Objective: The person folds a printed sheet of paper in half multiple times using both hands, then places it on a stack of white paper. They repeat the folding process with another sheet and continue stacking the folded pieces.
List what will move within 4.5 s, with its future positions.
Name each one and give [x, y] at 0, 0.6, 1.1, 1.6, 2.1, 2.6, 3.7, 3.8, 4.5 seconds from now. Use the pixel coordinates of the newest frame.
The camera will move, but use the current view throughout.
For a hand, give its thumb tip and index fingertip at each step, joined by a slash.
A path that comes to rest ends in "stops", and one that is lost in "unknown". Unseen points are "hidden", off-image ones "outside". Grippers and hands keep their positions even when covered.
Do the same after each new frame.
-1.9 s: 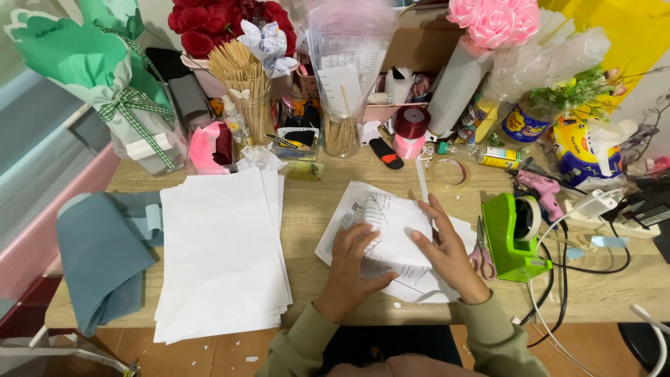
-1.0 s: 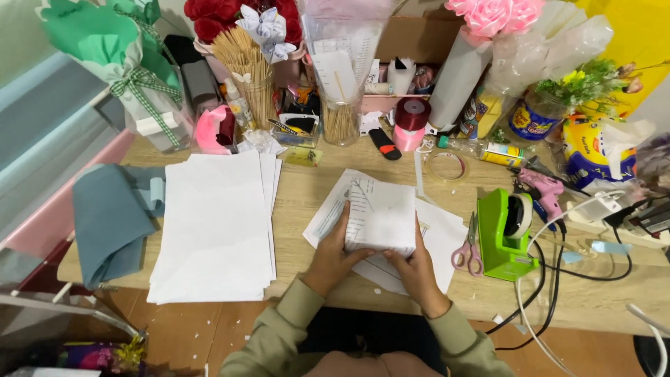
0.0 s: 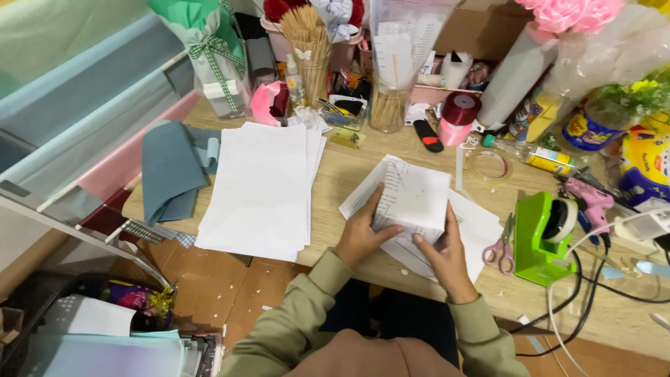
box wrapped in printed paper: [412, 199] [424, 203] [443, 219] [496, 186] [490, 174] stops
left hand: [405, 231]/[381, 182] [400, 230]/[381, 178] [405, 264]/[405, 216] [322, 243]/[303, 203] [305, 251]/[296, 226] [286, 251]/[281, 226] [238, 223]/[230, 215] [239, 223]/[229, 218] [263, 235]/[263, 230]
right hand: [412, 237]/[447, 198] [438, 233]/[450, 198] [463, 227]/[477, 206] [502, 201]/[521, 177] [500, 183]/[516, 179] [401, 211]/[404, 196] [296, 218]/[303, 205] [296, 222]/[307, 200] [294, 215]/[298, 193]

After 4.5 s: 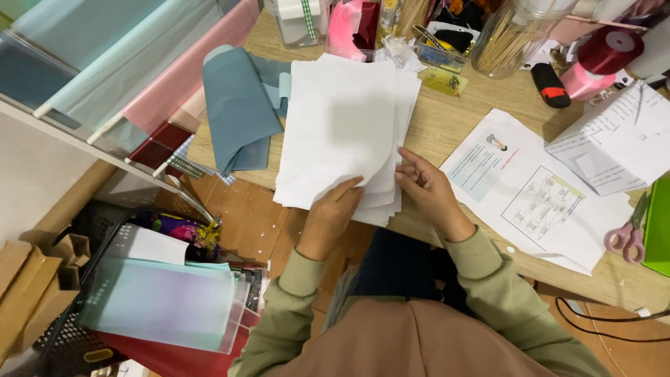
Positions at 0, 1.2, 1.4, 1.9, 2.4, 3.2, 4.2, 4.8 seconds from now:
box wrapped in printed paper: [615, 138] [615, 138] [615, 138] [660, 106] outside stops
white paper sheet: [338, 133] [506, 184] [526, 188] [530, 180] [539, 182] [521, 186] [555, 203] [554, 200]
white paper sheet: hidden [436, 147] [463, 158] [467, 151] [476, 147] [458, 129] [442, 167] [442, 167]
left hand: [362, 196]/[363, 190] [506, 270]/[496, 266] [528, 272]/[518, 267] [523, 252]/[517, 252] [543, 263]/[549, 263] [453, 182]/[443, 152] [412, 158]/[407, 127] [457, 251]/[490, 216]
right hand: [398, 176]/[400, 149] [544, 200]/[546, 180] [582, 191]/[587, 170] [607, 155]/[619, 140] [560, 201]/[607, 167] [576, 186]/[583, 178] [603, 204]/[637, 184] [603, 208]/[641, 186]

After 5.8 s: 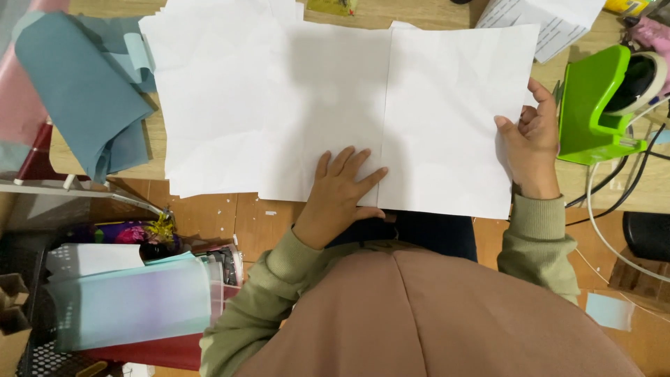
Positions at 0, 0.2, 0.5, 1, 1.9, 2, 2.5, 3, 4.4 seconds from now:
box wrapped in printed paper: [544, 21] [544, 21] [544, 21] [544, 21] outside outside [409, 93] [399, 102] [396, 105]
left hand: [382, 217]/[385, 169] [380, 215]/[383, 170] [381, 214]/[382, 171] [380, 213]/[382, 172] [379, 213]/[381, 171] [379, 213]/[381, 171] [381, 210]/[381, 172] [381, 209]/[381, 172] [370, 202]/[380, 170]
right hand: [500, 118]/[529, 83] [498, 119]/[529, 83] [492, 122]/[532, 81] [632, 4]/outside outside [628, 21]/outside [439, 109]/[458, 78] [429, 121]/[453, 91] [397, 153]/[395, 122]

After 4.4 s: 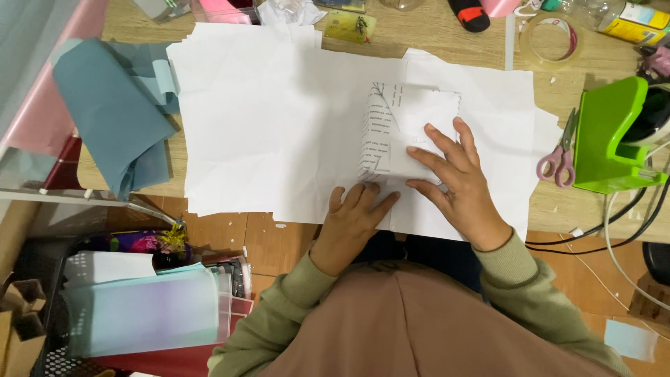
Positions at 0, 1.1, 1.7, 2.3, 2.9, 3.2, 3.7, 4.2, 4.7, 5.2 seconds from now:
white paper sheet: [468, 149] [468, 149] [468, 149] [468, 149] [468, 149] [468, 149] [468, 149] [468, 149] [467, 161] [471, 165]
white paper sheet: [333, 136] [333, 136] [330, 141] [378, 117] [384, 114] [385, 113] [383, 116] [387, 113] stops
left hand: [382, 224]/[394, 195] [398, 241]/[395, 202] [299, 166]/[275, 137] [391, 168]/[393, 117] [403, 158]/[403, 136] [406, 162]/[426, 142] [408, 167]/[412, 142] [405, 167]/[416, 148] stops
right hand: [411, 179]/[411, 150] [411, 176]/[412, 147] [411, 178]/[412, 150] [412, 179]/[414, 148] [411, 178]/[412, 149] [412, 176]/[414, 149] [410, 177]/[412, 147] [418, 187]/[435, 146] [514, 157]/[561, 129] [525, 153]/[564, 119]

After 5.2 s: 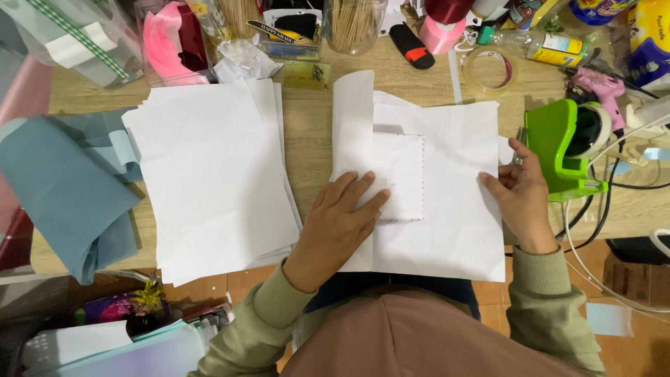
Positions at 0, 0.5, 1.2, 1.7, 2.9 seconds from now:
box wrapped in printed paper: [389, 175] [388, 183] [378, 178] [375, 179] [391, 186]
white paper sheet: [440, 191] [440, 195] [401, 193] [399, 195] [447, 204]
white paper sheet: [353, 159] [352, 168] stops
left hand: [376, 214]/[389, 197] [371, 217]/[382, 200] [373, 218]/[383, 203] [396, 230]/[387, 187] [392, 225]/[378, 182]
right hand: [486, 177]/[514, 143] [487, 164]/[493, 134] [388, 175]/[397, 118] [389, 168]/[381, 132] [512, 190]/[531, 147]

